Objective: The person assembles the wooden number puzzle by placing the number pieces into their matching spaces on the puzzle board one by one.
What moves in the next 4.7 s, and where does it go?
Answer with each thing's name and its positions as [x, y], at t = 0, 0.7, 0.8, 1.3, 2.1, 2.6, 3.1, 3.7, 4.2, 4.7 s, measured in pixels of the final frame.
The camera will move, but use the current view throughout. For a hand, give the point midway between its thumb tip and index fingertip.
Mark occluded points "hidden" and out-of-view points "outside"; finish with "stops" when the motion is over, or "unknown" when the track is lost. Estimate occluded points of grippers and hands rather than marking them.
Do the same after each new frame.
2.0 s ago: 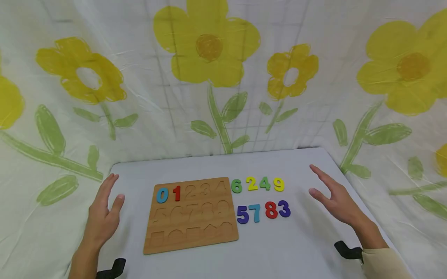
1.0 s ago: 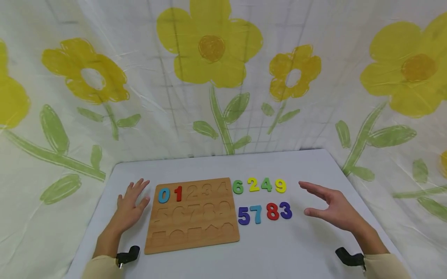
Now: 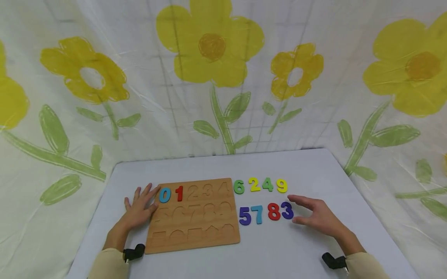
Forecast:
purple number 3 piece: [288, 210] [288, 210] [288, 210] [289, 210] [281, 197] [267, 189] [248, 178] [228, 174] [214, 181] [210, 188]
right hand: [287, 209] [284, 210] [284, 209] [284, 209] [279, 196] [265, 189] [246, 179] [225, 173] [210, 180] [206, 188]

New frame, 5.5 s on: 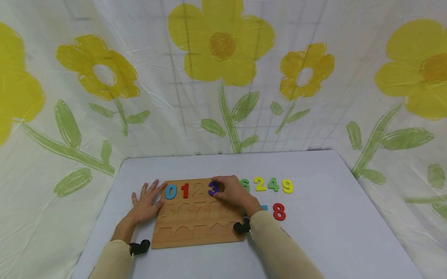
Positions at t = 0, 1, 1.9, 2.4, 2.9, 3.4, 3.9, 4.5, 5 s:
right hand: [209, 188] [211, 188] [243, 200] [267, 210] [280, 211] stops

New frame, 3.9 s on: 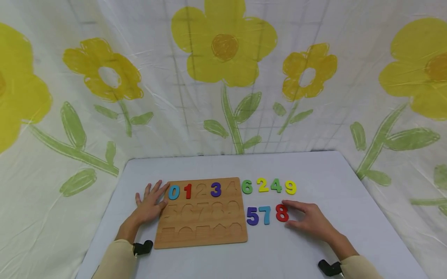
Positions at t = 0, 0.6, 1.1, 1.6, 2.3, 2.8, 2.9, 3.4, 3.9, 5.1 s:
red number 8 piece: [282, 213] [282, 213] [282, 212] [278, 209] [259, 205] [243, 200] [240, 200] [228, 198] [220, 204] [216, 211]
right hand: [281, 214] [280, 213] [280, 212] [275, 209] [257, 206] [242, 200] [238, 199] [226, 198] [218, 203] [213, 209]

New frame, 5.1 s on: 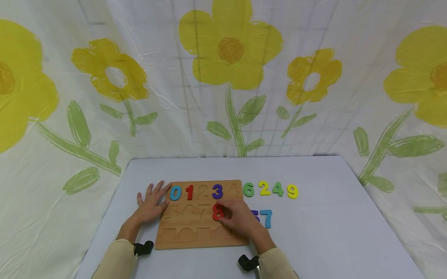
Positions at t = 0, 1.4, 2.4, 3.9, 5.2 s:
right hand: [214, 211] [245, 207] [269, 218] [265, 217] [268, 214]

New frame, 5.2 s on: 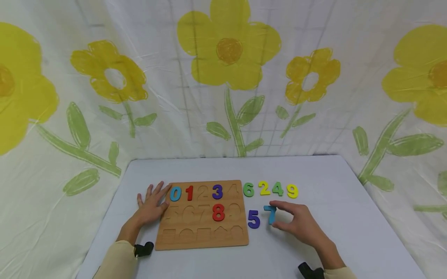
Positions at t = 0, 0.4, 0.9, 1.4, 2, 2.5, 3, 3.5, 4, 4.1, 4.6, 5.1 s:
light blue number 7 piece: [272, 213] [262, 206] [242, 200] [221, 201] [208, 210] [204, 211] stops
right hand: [267, 214] [258, 207] [237, 201] [216, 203] [202, 210] [198, 213] [197, 213] [205, 211] [219, 216] [224, 217] [245, 221] [254, 221]

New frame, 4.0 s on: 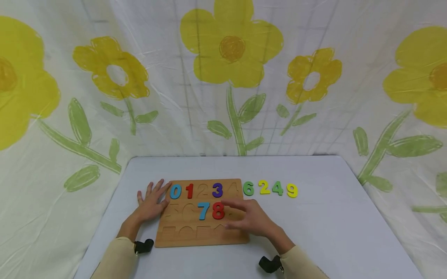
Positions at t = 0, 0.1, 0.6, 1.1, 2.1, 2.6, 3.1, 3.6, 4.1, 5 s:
purple number 5 piece: [253, 217] [253, 217] [253, 217] [253, 217] [253, 217] [253, 217] [255, 215] [250, 210] [228, 206] [184, 206]
right hand: [219, 214] [224, 215] [245, 219] [253, 219] [251, 217] [249, 217] [252, 215] [247, 210] [224, 205] [180, 206]

